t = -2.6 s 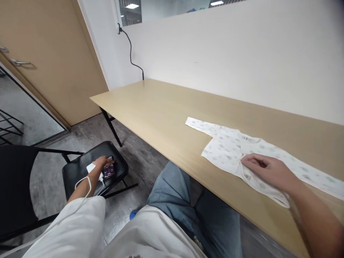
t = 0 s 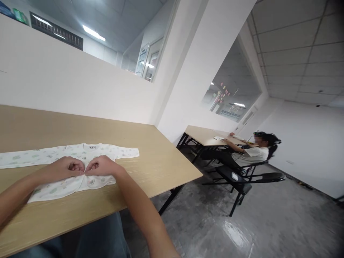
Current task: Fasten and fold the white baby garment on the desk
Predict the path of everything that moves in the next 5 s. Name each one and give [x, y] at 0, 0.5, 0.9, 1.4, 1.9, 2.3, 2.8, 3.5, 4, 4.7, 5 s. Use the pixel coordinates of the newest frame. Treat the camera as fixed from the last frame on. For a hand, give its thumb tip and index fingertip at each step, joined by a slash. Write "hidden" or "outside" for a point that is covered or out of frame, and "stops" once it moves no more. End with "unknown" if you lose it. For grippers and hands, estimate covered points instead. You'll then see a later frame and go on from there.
right hand: [85, 175]/[87, 173] [89, 173]/[89, 173] [87, 175]/[88, 174] [88, 173]/[87, 174] [89, 176]/[86, 176] [90, 173]/[87, 174] [89, 173]/[88, 173] [92, 173]/[89, 173] stops

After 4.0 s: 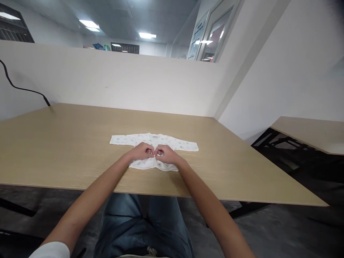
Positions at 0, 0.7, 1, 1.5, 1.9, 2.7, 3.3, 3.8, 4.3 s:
left hand: [153, 157]/[153, 157] [154, 156]/[152, 157] [152, 156]/[152, 157] [151, 157]/[152, 158] [149, 158]/[150, 158] [148, 158]/[150, 158] [149, 151]/[151, 152] [151, 149]/[152, 145] [152, 146]/[152, 146]

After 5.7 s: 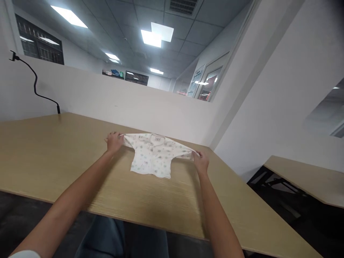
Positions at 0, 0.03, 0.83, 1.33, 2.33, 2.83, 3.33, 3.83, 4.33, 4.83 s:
white patterned baby garment: [153, 154] [154, 152] [152, 172] [153, 172] [154, 173] [153, 175] [153, 175] [152, 175] [152, 180] [151, 183]
left hand: [123, 136]/[122, 137] [123, 134]/[122, 135] [117, 153]/[116, 154] [126, 158]/[123, 158] [143, 166]/[143, 166] [143, 165]/[141, 168] [141, 165]/[142, 159] [141, 164]/[141, 161] [139, 161]/[136, 151] [138, 152]/[144, 152]
right hand: [194, 152]/[193, 152] [196, 150]/[195, 151] [193, 167]/[192, 169] unknown

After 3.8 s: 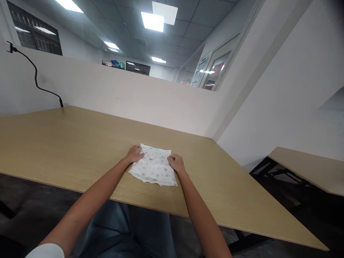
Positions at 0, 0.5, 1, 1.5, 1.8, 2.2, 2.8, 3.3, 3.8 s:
white patterned baby garment: [155, 165] [154, 169] [154, 171] [153, 171] [156, 150] [156, 158] [154, 156] [155, 158] [155, 162]
left hand: [144, 154]/[143, 152] [141, 152]/[139, 143] [141, 142]/[146, 143] [139, 165]/[138, 161] [141, 143]/[141, 142] [142, 159]/[141, 156] [144, 151]/[146, 150] [149, 158]/[148, 160] [151, 160]/[152, 158]
right hand: [168, 158]/[168, 158] [170, 156]/[173, 152] [178, 148]/[174, 150] [165, 164]/[167, 164] [171, 151]/[172, 151] [167, 160]/[168, 163] [158, 166]/[161, 162] [163, 159]/[162, 160] [158, 162]/[157, 158]

